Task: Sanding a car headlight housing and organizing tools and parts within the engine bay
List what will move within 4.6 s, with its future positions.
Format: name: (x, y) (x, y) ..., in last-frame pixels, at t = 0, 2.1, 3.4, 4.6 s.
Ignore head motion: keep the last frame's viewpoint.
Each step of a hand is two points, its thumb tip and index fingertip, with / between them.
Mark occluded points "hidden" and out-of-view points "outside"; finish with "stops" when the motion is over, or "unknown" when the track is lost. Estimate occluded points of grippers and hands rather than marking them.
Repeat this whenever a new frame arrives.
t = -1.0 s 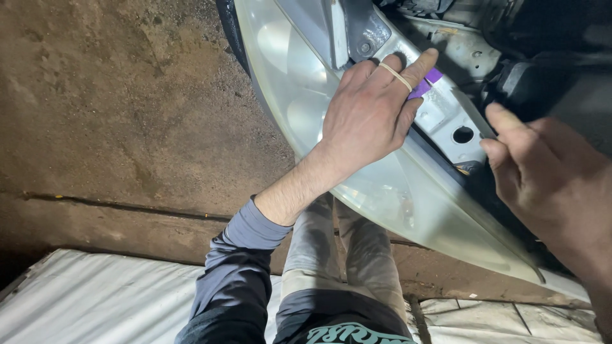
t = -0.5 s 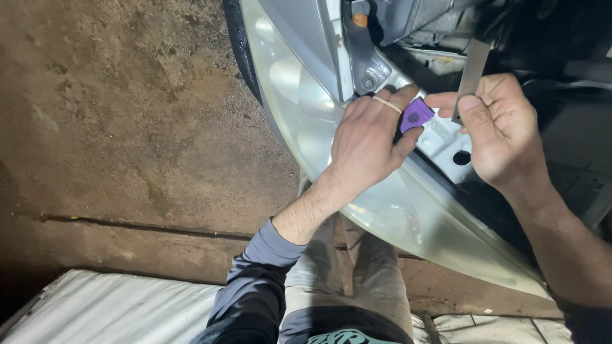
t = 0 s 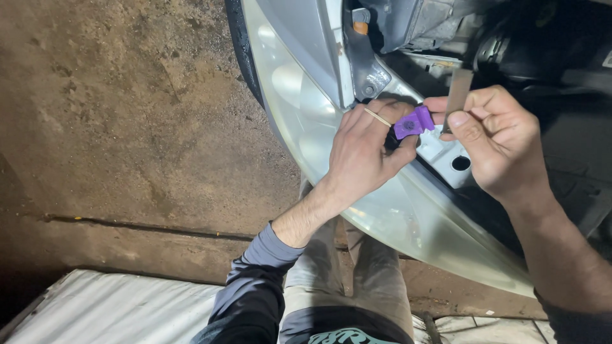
flat metal cutter blade: (457, 98) (444, 104) (452, 103) (414, 110)
purple plastic tab with dark round mark: (412, 123) hidden (401, 118) (400, 116)
right hand: (452, 117)/(447, 112) (439, 123)/(439, 125) (448, 120)/(451, 115) (444, 124)/(429, 122)

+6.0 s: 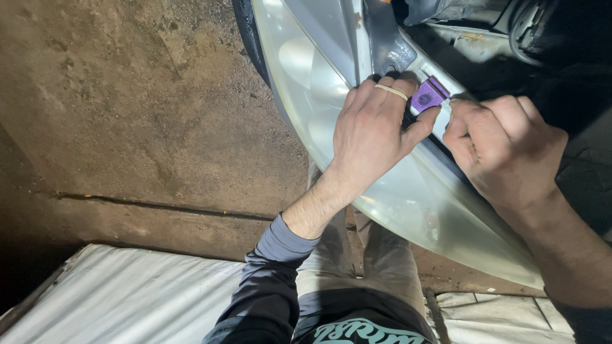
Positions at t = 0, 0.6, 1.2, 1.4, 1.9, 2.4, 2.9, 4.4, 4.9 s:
flat metal cutter blade: (441, 91) (442, 90) (440, 92) (440, 93) (459, 95) (440, 90) (443, 90) (448, 91) (445, 96)
left hand: (434, 112)/(410, 92) (434, 113)/(410, 93) (433, 113)/(410, 94) (433, 113)/(409, 94) (408, 117)/(412, 72) (432, 111)/(423, 93) (432, 112)/(423, 98) (436, 110)/(431, 94) (437, 106)/(431, 93)
right hand: (480, 109)/(462, 115) (482, 110)/(462, 117) (480, 112)/(459, 116) (478, 111)/(458, 114) (474, 110)/(473, 103) (478, 105)/(460, 108) (474, 97)/(469, 125) (470, 104)/(461, 109) (469, 111)/(460, 105)

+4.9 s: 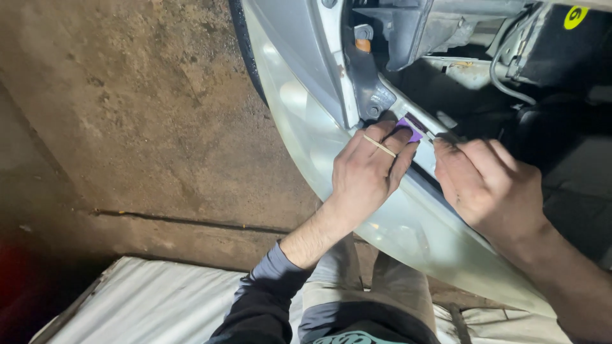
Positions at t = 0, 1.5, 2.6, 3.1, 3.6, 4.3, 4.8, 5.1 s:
flat metal cutter blade: (423, 129) (425, 121) (422, 126) (416, 122) (419, 121) (420, 120) (421, 124) (434, 136)
purple plastic tab with dark round mark: (411, 131) (413, 123) stops
right hand: (445, 143)/(437, 137) (439, 138)/(437, 132) (436, 144)/(433, 135) (426, 139)/(428, 128) (428, 138)/(435, 127) (437, 139)/(433, 130) (434, 140)/(436, 130) (454, 154)/(449, 143)

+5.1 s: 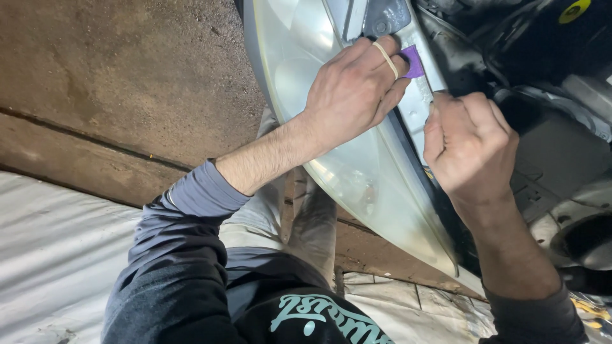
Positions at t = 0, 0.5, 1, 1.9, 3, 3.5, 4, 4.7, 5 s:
flat metal cutter blade: (427, 84) (426, 71) (421, 58) (423, 64) (417, 71) (414, 55) (417, 69) (418, 68) (413, 51)
purple plastic tab with dark round mark: (412, 63) (413, 61) (412, 60) (416, 56) (409, 59) (406, 54) (406, 52) stops
left hand: (407, 79)/(398, 70) (409, 75)/(404, 63) (406, 74)/(406, 55) (413, 67)/(408, 58) (404, 73)/(406, 50) (402, 65)/(404, 45) (398, 64)/(401, 45) (395, 60)/(397, 44) (397, 61)/(396, 44)
right hand: (439, 107)/(436, 97) (438, 106)/(437, 87) (431, 92)/(430, 70) (435, 101)/(426, 82) (432, 113)/(432, 86) (426, 91)/(425, 66) (433, 113)/(426, 85) (432, 102)/(426, 85) (429, 88)/(421, 65)

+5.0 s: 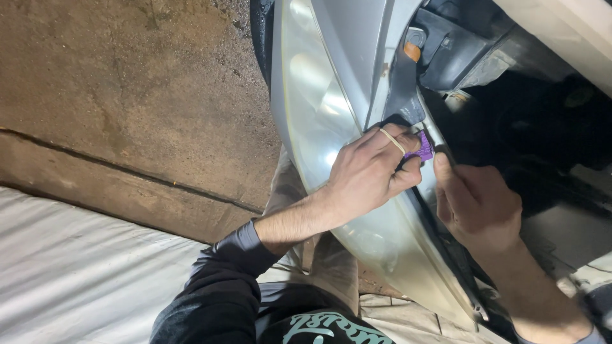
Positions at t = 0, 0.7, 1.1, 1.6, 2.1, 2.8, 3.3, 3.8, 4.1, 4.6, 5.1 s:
flat metal cutter blade: (429, 140) (425, 132) (432, 142) (435, 146) (430, 138) (434, 144) (436, 162) (434, 142) (433, 157) (433, 166) (470, 201)
left hand: (416, 157)/(415, 143) (415, 155)/(415, 143) (414, 154)/(415, 141) (414, 154)/(413, 142) (415, 154)/(414, 140) (421, 156)/(417, 150) (417, 158)/(416, 152) (418, 160)/(416, 153) (417, 158)/(414, 152) (410, 158)/(412, 150) (407, 167)/(416, 121)
right hand: (445, 172)/(438, 154) (447, 162)/(438, 146) (446, 175)/(440, 162) (450, 174)/(442, 167) (452, 166)/(440, 157) (441, 170)/(437, 160) (442, 184)/(444, 186) (436, 174)/(434, 158) (439, 188)/(434, 171) (438, 203)/(440, 186) (472, 224)/(470, 216)

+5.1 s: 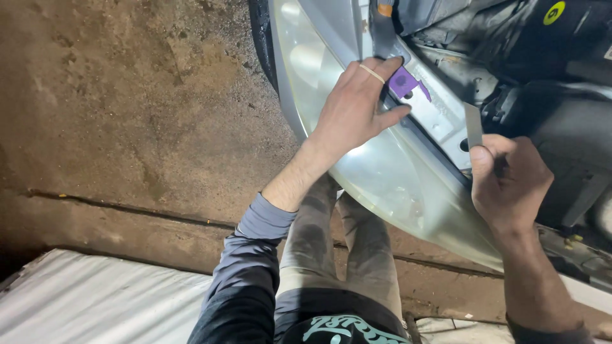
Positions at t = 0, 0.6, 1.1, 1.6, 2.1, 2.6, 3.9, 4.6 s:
flat metal cutter blade: (473, 127) (467, 131) (488, 94) (498, 79) (515, 78) (494, 91) (417, 76) (420, 69)
thin purple offcut strip: (425, 91) (425, 91) (425, 91) (429, 80) (451, 76) hidden hidden hidden
left hand: (403, 108)/(397, 60) (386, 91)/(416, 66) (391, 88)/(417, 61) (423, 88)/(436, 66) (441, 70)/(442, 59) unknown
right hand: (481, 147)/(479, 144) (473, 148)/(481, 168) (485, 111)/(491, 115) (493, 99)/(496, 104) (506, 97)/(509, 101) (491, 104)/(491, 108) (437, 86)/(430, 83) (442, 84)/(429, 79)

